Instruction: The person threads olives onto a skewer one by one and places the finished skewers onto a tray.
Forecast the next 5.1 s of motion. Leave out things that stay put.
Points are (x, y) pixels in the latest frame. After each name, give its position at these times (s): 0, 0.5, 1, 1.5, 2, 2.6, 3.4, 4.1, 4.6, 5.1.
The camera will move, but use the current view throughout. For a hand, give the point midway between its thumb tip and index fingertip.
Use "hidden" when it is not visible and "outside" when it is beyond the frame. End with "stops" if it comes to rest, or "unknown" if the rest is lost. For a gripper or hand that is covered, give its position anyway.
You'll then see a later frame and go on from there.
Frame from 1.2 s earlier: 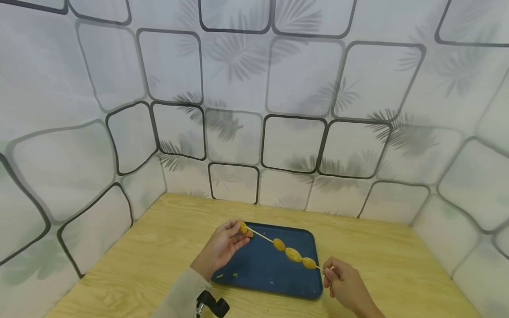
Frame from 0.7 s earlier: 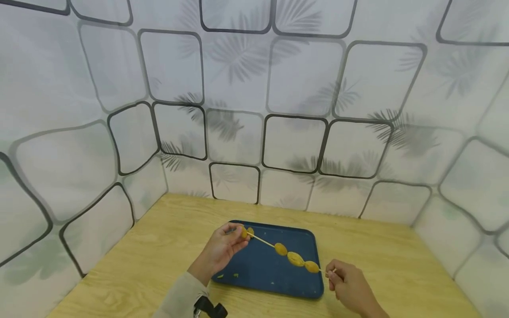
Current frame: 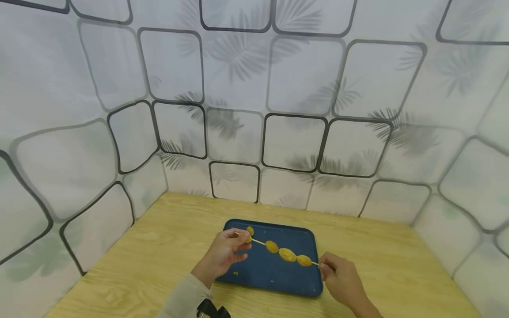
wooden skewer with olives: (287, 254) (286, 252) (282, 247) (292, 241) (295, 242) (296, 243) (299, 249) (297, 254) (295, 252) (291, 249)
yellow-green olive: (248, 239) (254, 238) (258, 236) (267, 227) (269, 228) (271, 228) (272, 233) (269, 239) (268, 236) (263, 237)
left hand: (250, 234) (257, 234) (260, 231) (256, 225) (252, 223) (254, 235) (246, 215) (246, 220) (247, 222) (251, 226)
right hand: (321, 267) (319, 265) (315, 262) (322, 257) (324, 258) (326, 260) (329, 266) (329, 270) (327, 267) (323, 263)

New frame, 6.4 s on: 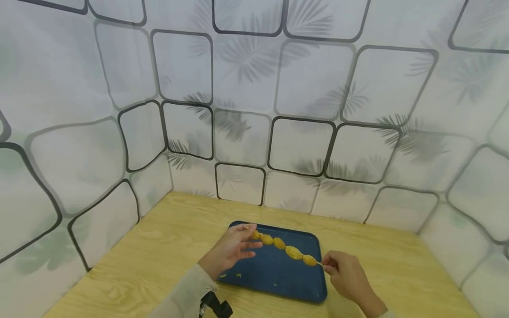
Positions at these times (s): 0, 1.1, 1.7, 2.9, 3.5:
wooden skewer with olives: (293, 253) (277, 248) (272, 251) (272, 248) hidden
yellow-green olive: (266, 239) (255, 236) (250, 241) (253, 237) hidden
yellow-green olive: (255, 235) (244, 232) (241, 237) (244, 233) hidden
left hand: (258, 226) (216, 249) (215, 261) (217, 262) unknown
right hand: (324, 267) (303, 261) (298, 261) (295, 262) unknown

